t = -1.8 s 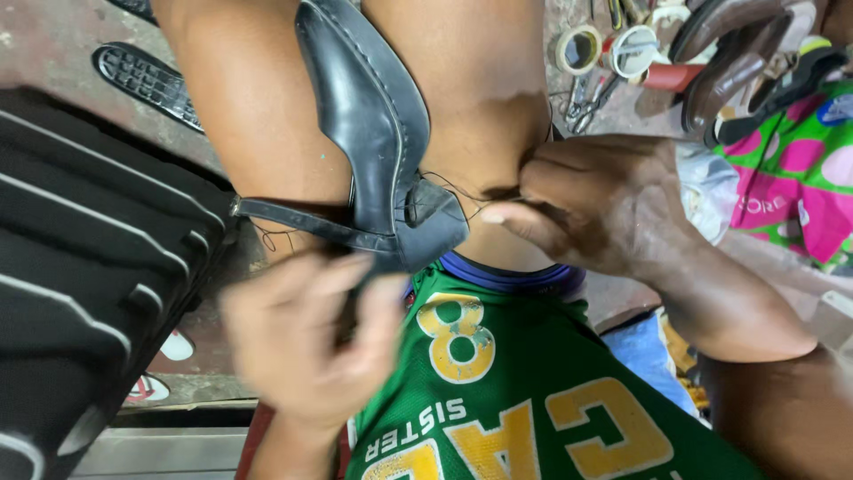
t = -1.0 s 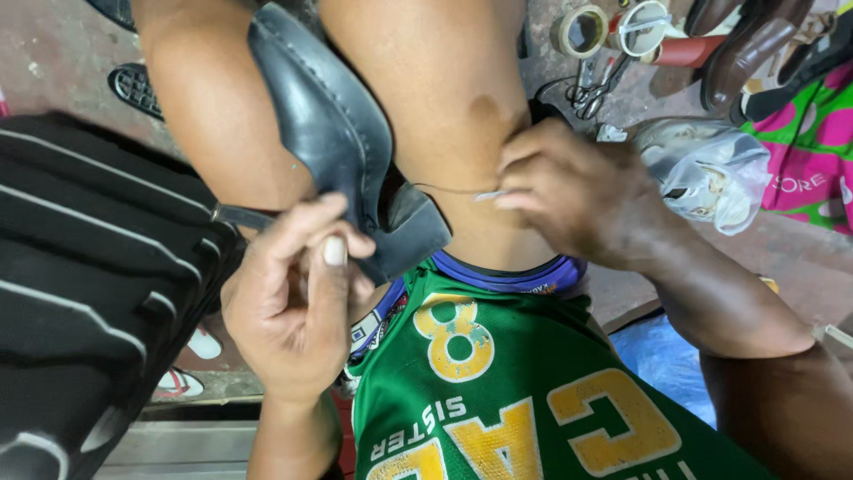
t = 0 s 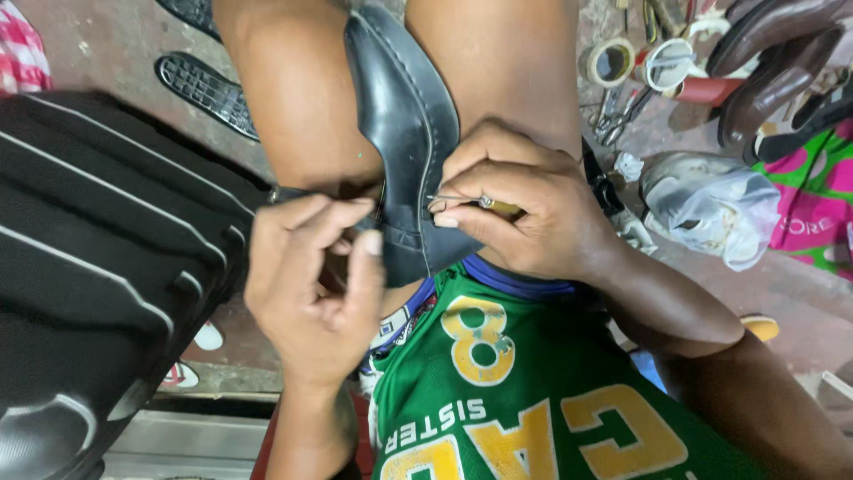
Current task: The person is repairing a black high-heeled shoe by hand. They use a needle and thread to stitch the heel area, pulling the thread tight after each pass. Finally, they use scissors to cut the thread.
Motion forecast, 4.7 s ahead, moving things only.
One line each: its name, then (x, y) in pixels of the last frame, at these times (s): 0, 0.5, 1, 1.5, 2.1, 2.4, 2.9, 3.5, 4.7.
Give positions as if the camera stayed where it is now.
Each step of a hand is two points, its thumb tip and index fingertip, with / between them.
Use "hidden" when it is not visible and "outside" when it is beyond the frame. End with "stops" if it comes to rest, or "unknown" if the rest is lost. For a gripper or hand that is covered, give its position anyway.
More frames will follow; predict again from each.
black high-heeled shoe: (407, 147) (411, 145) (416, 141) (414, 140) (425, 137) (430, 132) (418, 150) (416, 145) (420, 142)
yellow-handled stitching awl: (488, 203) (486, 205) (498, 207) (558, 238) (529, 232) (515, 229) (495, 225) (472, 215) (489, 206)
black sewing thread: (435, 205) (432, 207) (453, 212) (481, 249) (519, 116) (532, 109) (516, 106) (333, 227) (531, 114)
left hand: (371, 228)/(356, 201) (424, 218)/(409, 203) (382, 225)/(366, 199) (455, 250)/(442, 155) (485, 247)/(392, 134) (454, 256)/(406, 183) (396, 241)/(385, 206) (289, 237)/(277, 262) (369, 232)/(379, 204)
right hand: (447, 216)/(445, 206) (444, 215)/(447, 201) (491, 235)/(487, 185) (507, 252)/(508, 238) (700, 117)/(677, 123) (489, 228)/(469, 181) (436, 289)/(446, 186) (417, 266)/(434, 167) (468, 221)/(472, 188)

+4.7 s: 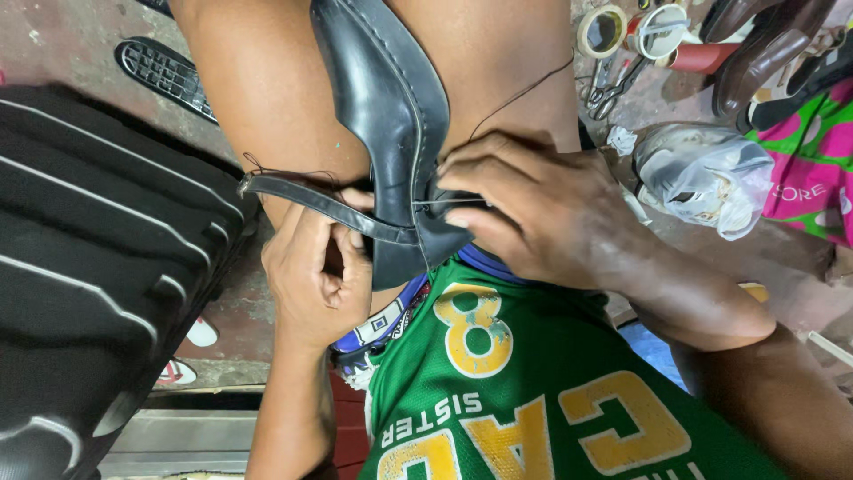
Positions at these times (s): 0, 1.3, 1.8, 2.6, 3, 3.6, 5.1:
yellow-handled stitching awl: (473, 201) (478, 187) (700, 108) (461, 207) (432, 197) (420, 194) (476, 200)
black sewing thread: (513, 100) (532, 96) (523, 157) (541, 137) (541, 137) (541, 137) (564, 127)
left hand: (349, 233)/(357, 203) (372, 225)/(352, 253) (172, 276)/(172, 262) (383, 198)/(381, 171) (383, 198)/(381, 173) (389, 207)/(387, 174) (365, 230)/(366, 231)
right hand: (452, 218)/(453, 183) (433, 190)/(465, 196) (713, 92)/(658, 104) (476, 215)/(442, 187) (466, 224)/(442, 193) (456, 215)/(425, 188) (455, 212)/(469, 203)

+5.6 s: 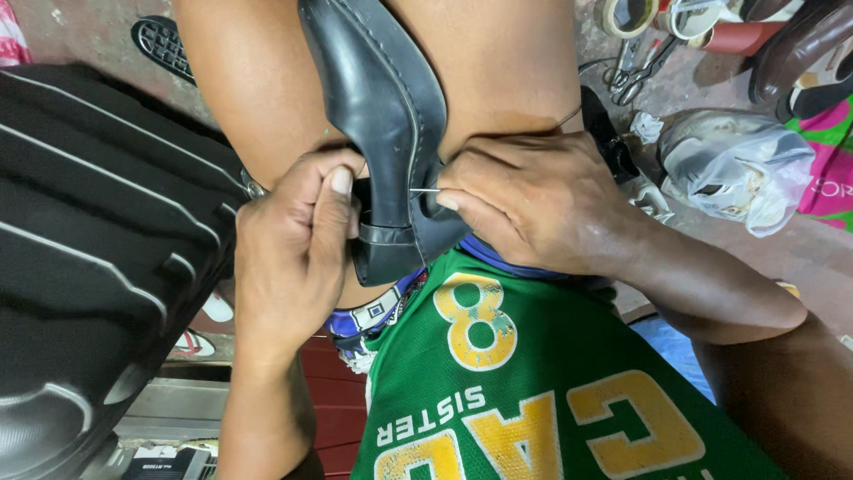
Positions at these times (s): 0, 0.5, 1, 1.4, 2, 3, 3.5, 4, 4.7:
black high-heeled shoe: (389, 133) (386, 133) (388, 135) (391, 141) (372, 127) (405, 115) (393, 130) (397, 121) (403, 143)
yellow-handled stitching awl: (437, 191) (432, 191) (419, 191) (439, 192) (508, 182) (491, 206) (538, 197) (525, 201) (509, 205)
black sewing thread: (566, 117) (551, 123) (535, 125) (544, 116) (474, 145) (535, 120) (451, 212) (482, 111) (519, 90)
left hand: (342, 178)/(357, 174) (370, 202)/(379, 180) (372, 209)/(378, 199) (375, 196)/(375, 187) (424, 238)/(395, 214) (438, 188)/(430, 181) (441, 231)/(431, 140) (462, 246)/(342, 102) (381, 211)/(382, 166)
right hand: (442, 205)/(455, 192) (436, 207)/(444, 188) (436, 207)/(442, 190) (424, 205)/(464, 182) (502, 192)/(564, 185) (457, 242)/(515, 199) (477, 222)/(481, 203) (671, 48)/(669, 48) (459, 259)/(458, 155)

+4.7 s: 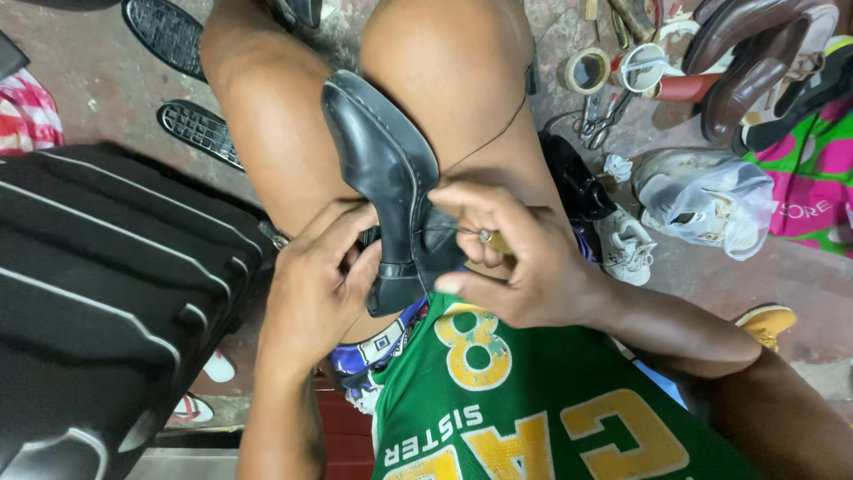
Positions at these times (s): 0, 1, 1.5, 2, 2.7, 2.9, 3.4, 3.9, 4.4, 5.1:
yellow-handled stitching awl: (486, 236) (472, 237) (455, 234) (499, 220) (583, 194) (443, 232) (439, 225) (418, 223) (464, 228) (468, 222)
black sewing thread: (486, 144) (476, 147) (511, 150) (507, 136) (473, 164) (486, 161) (486, 161) (486, 161) (314, 229) (328, 206)
left hand: (378, 246)/(379, 209) (376, 240)/(363, 202) (350, 223)/(326, 256) (383, 237)/(373, 225) (400, 250)/(381, 213) (394, 248)/(383, 216) (399, 247)/(388, 209) (398, 244)/(389, 210) (187, 232)/(182, 232) (302, 221)/(328, 225)
right hand: (447, 284)/(441, 197) (458, 279)/(446, 172) (458, 240)/(473, 232) (474, 202)/(485, 222) (529, 162)/(520, 164) (476, 237)/(446, 221) (463, 234)/(434, 212) (431, 232)/(427, 216) (438, 230)/(444, 223) (436, 224)/(441, 218)

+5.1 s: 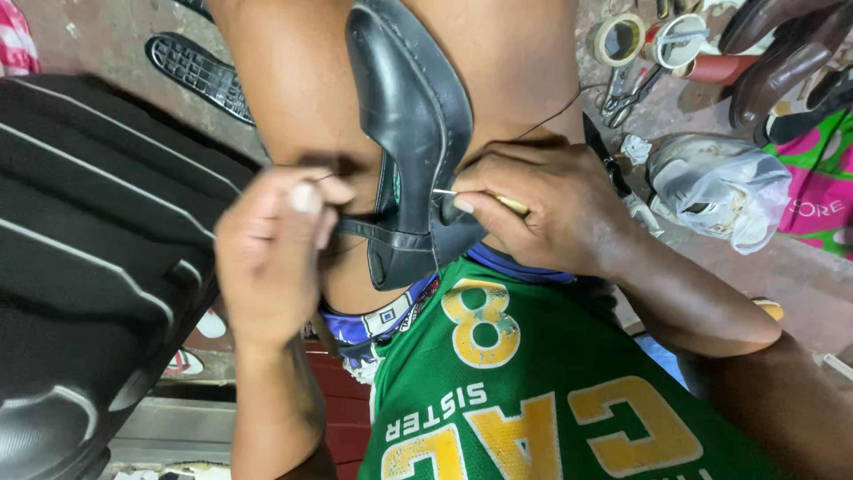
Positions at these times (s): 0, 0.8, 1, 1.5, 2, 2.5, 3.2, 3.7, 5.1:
black high-heeled shoe: (418, 140) (408, 148) (400, 152) (402, 148) (404, 134) (401, 138) (418, 136) (414, 154) (415, 145)
yellow-handled stitching awl: (493, 199) (442, 197) (433, 201) (521, 196) (526, 203) (532, 211) (526, 204) (521, 199) hidden
black sewing thread: (340, 176) (530, 125) (525, 125) (483, 147) (509, 127) (461, 210) (517, 124) (495, 188) (555, 107)
left hand: (306, 191)/(335, 196) (390, 207)/(388, 192) (388, 209)/(383, 198) (353, 196)/(345, 185) (450, 221)/(449, 206) (414, 230)/(422, 174) (474, 233)/(401, 119) (332, 193)/(332, 172) (392, 206)/(347, 216)
right hand: (456, 199)/(463, 192) (462, 216)/(456, 196) (430, 217)/(457, 204) (486, 222)/(552, 209) (484, 221)/(533, 199) (499, 221)/(505, 205) (686, 100)/(683, 51) (498, 215)/(481, 143) (476, 221)/(483, 153)

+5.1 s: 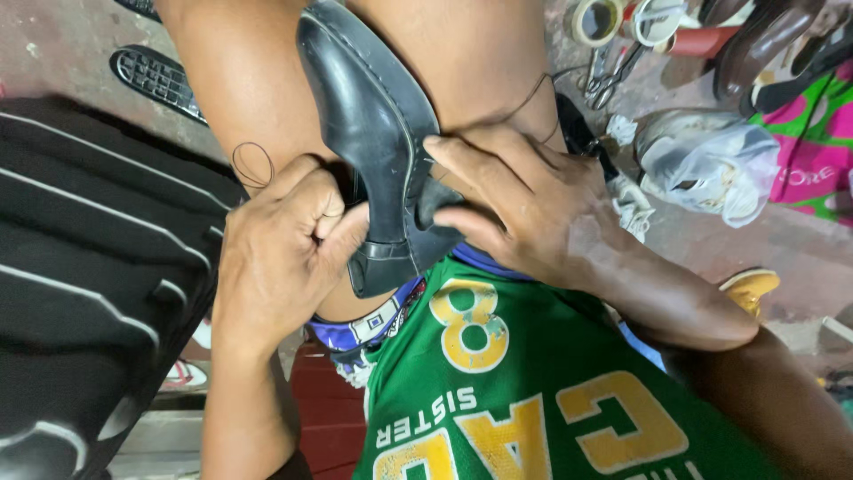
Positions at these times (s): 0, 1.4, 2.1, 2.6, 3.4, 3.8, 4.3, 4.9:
yellow-handled stitching awl: hidden (600, 106) (434, 211) (404, 208) (468, 214) (469, 212) (470, 213) (419, 206)
black sewing thread: (526, 101) (502, 145) (502, 155) (502, 155) (530, 128) (251, 179) (262, 178) (264, 170)
left hand: (364, 211)/(316, 225) (396, 242)/(379, 203) (383, 234)/(373, 192) (385, 232)/(377, 195) (358, 226)/(340, 211) (330, 224)/(337, 207) (339, 229)/(353, 211) (363, 220)/(362, 196)
right hand: (452, 223)/(453, 153) (598, 106)/(573, 92) (455, 220)/(429, 198) (427, 222)/(414, 203) (437, 224)/(429, 207) (433, 220)/(427, 207) (436, 224)/(433, 205) (429, 215)/(426, 202)

